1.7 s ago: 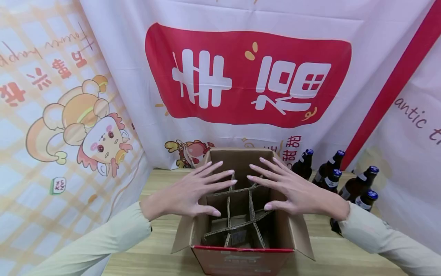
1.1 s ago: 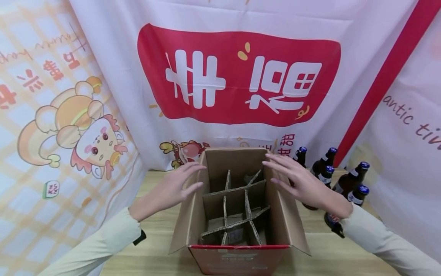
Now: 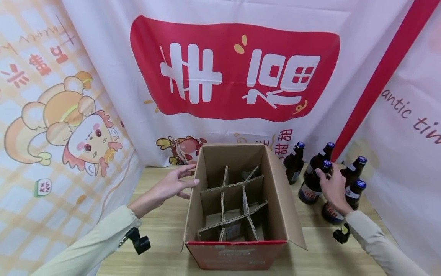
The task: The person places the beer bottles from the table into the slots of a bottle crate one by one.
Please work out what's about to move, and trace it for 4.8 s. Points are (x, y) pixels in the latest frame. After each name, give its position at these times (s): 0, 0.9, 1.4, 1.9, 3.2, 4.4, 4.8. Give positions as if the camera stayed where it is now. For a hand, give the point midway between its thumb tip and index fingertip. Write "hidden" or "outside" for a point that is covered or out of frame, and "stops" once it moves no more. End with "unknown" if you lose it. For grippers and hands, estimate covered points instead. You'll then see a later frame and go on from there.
brown beer bottle with blue cap: (313, 186) (310, 191) (311, 181) (305, 156) (211, 159) (212, 180) (212, 180)
right hand: (318, 164) (312, 167) (318, 155) (315, 124) (210, 130) (207, 166) (217, 158)

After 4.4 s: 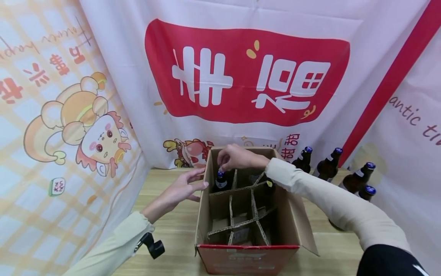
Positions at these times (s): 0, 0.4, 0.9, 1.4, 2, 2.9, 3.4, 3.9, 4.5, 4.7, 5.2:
brown beer bottle with blue cap: (302, 162) (302, 162) (302, 162) (302, 162) (304, 168) (302, 167) (300, 167) (302, 167) (308, 150) (307, 145) (270, 140)
right hand: (216, 168) (227, 160) (253, 143) (290, 136) (302, 143) (299, 152) (298, 153) (299, 149) (305, 123) (306, 111) (270, 104)

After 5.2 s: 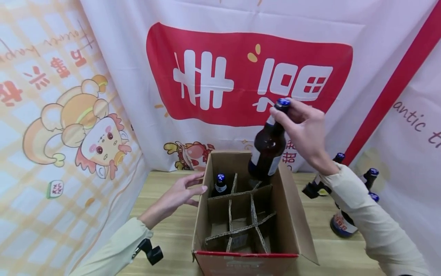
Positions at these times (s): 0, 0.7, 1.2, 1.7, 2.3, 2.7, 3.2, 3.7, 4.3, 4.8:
brown beer bottle with blue cap: (268, 146) (244, 169) (244, 183) stops
brown beer bottle with blue cap: (346, 222) (346, 222) (346, 222) (346, 222) (346, 222) (346, 222) (346, 222) (356, 211) (324, 187) (321, 188)
right hand: (270, 108) (232, 146) (239, 170) (240, 175) (247, 148) (275, 142) (334, 178) (353, 187) (315, 166) (309, 162)

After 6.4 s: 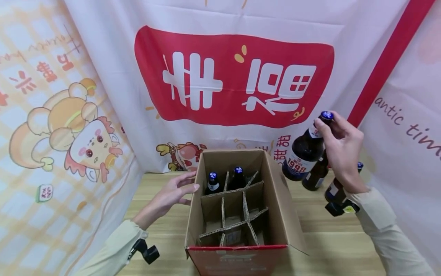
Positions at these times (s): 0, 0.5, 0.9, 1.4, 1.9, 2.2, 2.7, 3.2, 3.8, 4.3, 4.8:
brown beer bottle with blue cap: (305, 151) (279, 153) (249, 167) (233, 190) (230, 193) (230, 199) (232, 210) stops
right hand: (316, 115) (291, 109) (251, 131) (221, 157) (218, 167) (220, 176) (227, 200) (228, 187) (244, 164) (266, 152) (291, 150)

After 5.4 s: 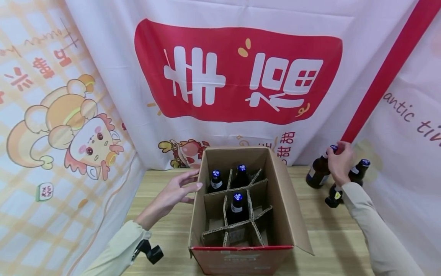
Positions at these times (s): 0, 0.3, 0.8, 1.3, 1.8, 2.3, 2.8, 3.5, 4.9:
brown beer bottle with blue cap: (320, 169) (320, 169) (321, 170) (313, 173) (316, 158) (307, 143) (268, 151) (213, 191) (213, 216)
right hand: (328, 146) (325, 148) (322, 150) (323, 145) (323, 125) (321, 105) (275, 108) (213, 152) (204, 207)

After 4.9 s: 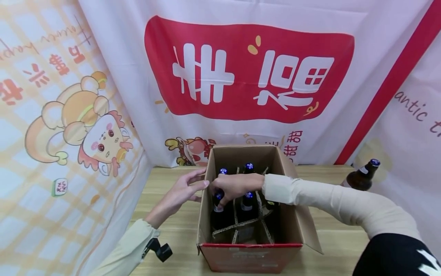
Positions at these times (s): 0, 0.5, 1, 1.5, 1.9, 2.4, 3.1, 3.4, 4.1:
right hand: (213, 204) (214, 205) (219, 196) (236, 170) (262, 150) (301, 142) (362, 152) (363, 160) (358, 164)

